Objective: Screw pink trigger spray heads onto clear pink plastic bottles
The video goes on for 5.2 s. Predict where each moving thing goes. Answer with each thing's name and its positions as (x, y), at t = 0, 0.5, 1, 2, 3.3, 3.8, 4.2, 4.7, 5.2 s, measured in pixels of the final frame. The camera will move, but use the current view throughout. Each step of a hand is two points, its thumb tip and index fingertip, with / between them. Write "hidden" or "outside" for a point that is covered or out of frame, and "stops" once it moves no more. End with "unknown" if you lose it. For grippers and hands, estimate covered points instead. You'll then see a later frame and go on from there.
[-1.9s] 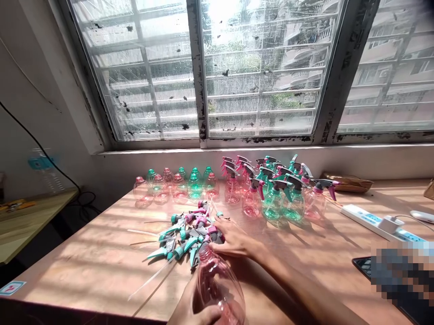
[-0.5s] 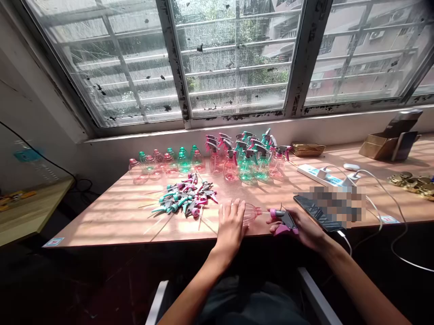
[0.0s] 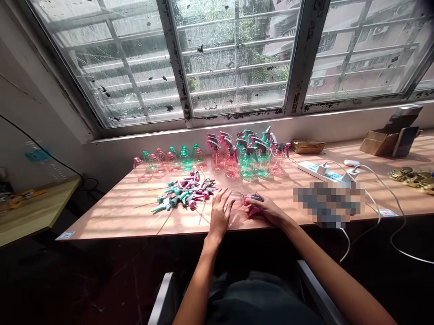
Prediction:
clear pink plastic bottle: (232, 203) (229, 206) (229, 205) (227, 208) (225, 211) (228, 207) (231, 191) (229, 197) (229, 203)
pink and grey trigger spray head: (254, 204) (251, 209) (253, 210) (253, 218) (253, 222) (255, 218) (252, 198) stops
left hand: (233, 200)/(233, 192) (221, 198)/(217, 192) (225, 208)/(216, 194) (224, 218)/(213, 201) (227, 220)/(212, 203) (228, 219)/(215, 202) (228, 195)/(222, 185) (223, 202)/(217, 192) (225, 213)/(220, 204)
right hand: (246, 201)/(247, 201) (242, 202)/(245, 203) (245, 206)/(247, 203) (245, 215)/(248, 210) (244, 219)/(246, 212) (246, 212)/(249, 208) (246, 193)/(249, 192) (245, 203)/(248, 203) (245, 205)/(247, 206)

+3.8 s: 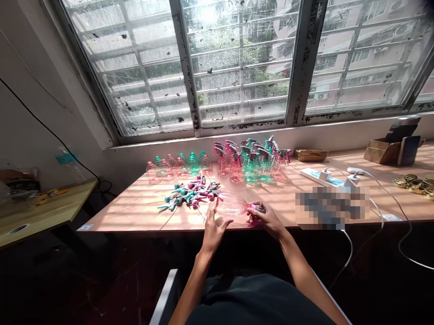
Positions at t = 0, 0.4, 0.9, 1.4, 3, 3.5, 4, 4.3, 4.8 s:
clear pink plastic bottle: (232, 206) (235, 191) (233, 197) (233, 203) (238, 199) (238, 200) (240, 201) (236, 201) (237, 202)
pink and grey trigger spray head: (256, 212) (255, 198) (256, 203) (257, 206) (260, 203) stops
left hand: (232, 217)/(219, 201) (232, 195)/(227, 186) (228, 201)/(222, 193) (229, 212)/(224, 204) (241, 227)/(232, 199) unknown
right hand: (249, 210)/(251, 208) (249, 193)/(252, 193) (248, 202)/(251, 203) (248, 205)/(250, 207) (253, 199)/(254, 201) stops

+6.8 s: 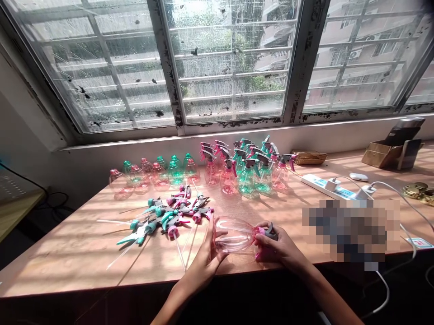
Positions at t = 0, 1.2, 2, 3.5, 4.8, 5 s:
clear pink plastic bottle: (234, 236) (236, 237) (220, 210) (204, 223) (206, 226) (202, 221)
pink and grey trigger spray head: (266, 236) (267, 236) (261, 210) (281, 231) (279, 224) (274, 226)
left hand: (230, 249)/(216, 215) (234, 257)/(212, 218) (221, 230)/(200, 188) (176, 253)/(168, 193) (191, 251)/(169, 196) (188, 248)/(159, 194)
right hand: (257, 235)/(258, 232) (256, 236)/(258, 231) (247, 216)/(250, 209) (247, 246)/(256, 222) (250, 242)/(256, 219) (247, 241)/(252, 220)

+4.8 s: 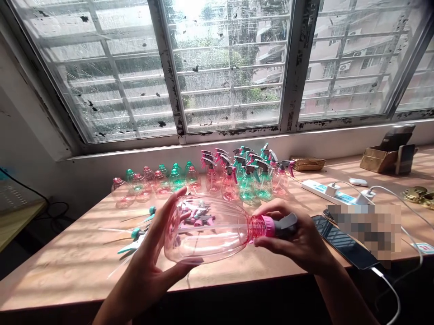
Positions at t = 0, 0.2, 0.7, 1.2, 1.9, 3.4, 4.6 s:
clear pink plastic bottle: (209, 229) (205, 225) (209, 225) (214, 222) (212, 223) (207, 227) (211, 234)
pink and grey trigger spray head: (279, 226) (275, 228) (275, 220) (281, 216) (279, 221) (276, 223) (281, 222)
left hand: (195, 255)/(173, 200) (192, 252)/(164, 198) (200, 246)/(174, 196) (206, 245)/(184, 193) (202, 250)/(176, 196) (205, 255)/(168, 196) (205, 252)/(174, 199)
right hand: (252, 245)/(257, 221) (250, 244)/(254, 223) (251, 231)/(253, 216) (253, 224)/(258, 209) (251, 233)/(256, 217) (248, 237)/(254, 218) (253, 237)/(257, 217)

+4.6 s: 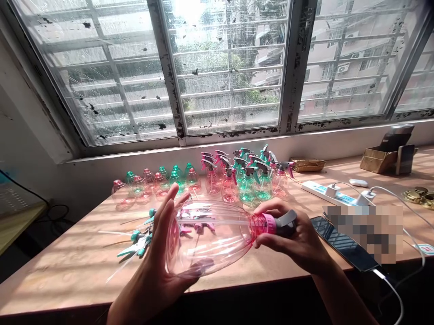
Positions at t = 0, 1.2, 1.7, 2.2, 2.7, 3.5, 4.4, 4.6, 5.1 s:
clear pink plastic bottle: (209, 237) (212, 219) (216, 216) (213, 223) (214, 226) (214, 235) (213, 230) (213, 237) (216, 228)
left hand: (203, 255)/(172, 201) (208, 250)/(184, 200) (204, 240)/(186, 200) (195, 243)/(170, 200) (191, 239)/(179, 203) (208, 269)/(171, 204) (204, 246)/(176, 196) (214, 271)/(182, 199) (213, 256)/(187, 198)
right hand: (252, 239)/(255, 219) (254, 233)/(256, 215) (256, 226)/(259, 210) (251, 228)/(254, 213) (252, 230)/(255, 214) (255, 236)/(259, 219) (255, 235)/(257, 219) stops

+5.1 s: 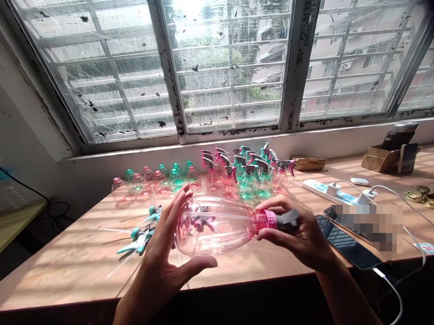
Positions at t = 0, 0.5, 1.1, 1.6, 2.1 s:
clear pink plastic bottle: (216, 226) (211, 225) (212, 225) (213, 227) (207, 228)
left hand: (213, 254)/(186, 196) (203, 249)/(172, 195) (205, 246)/(182, 194) (204, 256)/(175, 196) (195, 239)/(178, 194)
right hand: (254, 231)/(258, 218) (256, 232)/(258, 217) (257, 234)/(260, 216) (257, 235)/(260, 216) (252, 243)/(255, 221)

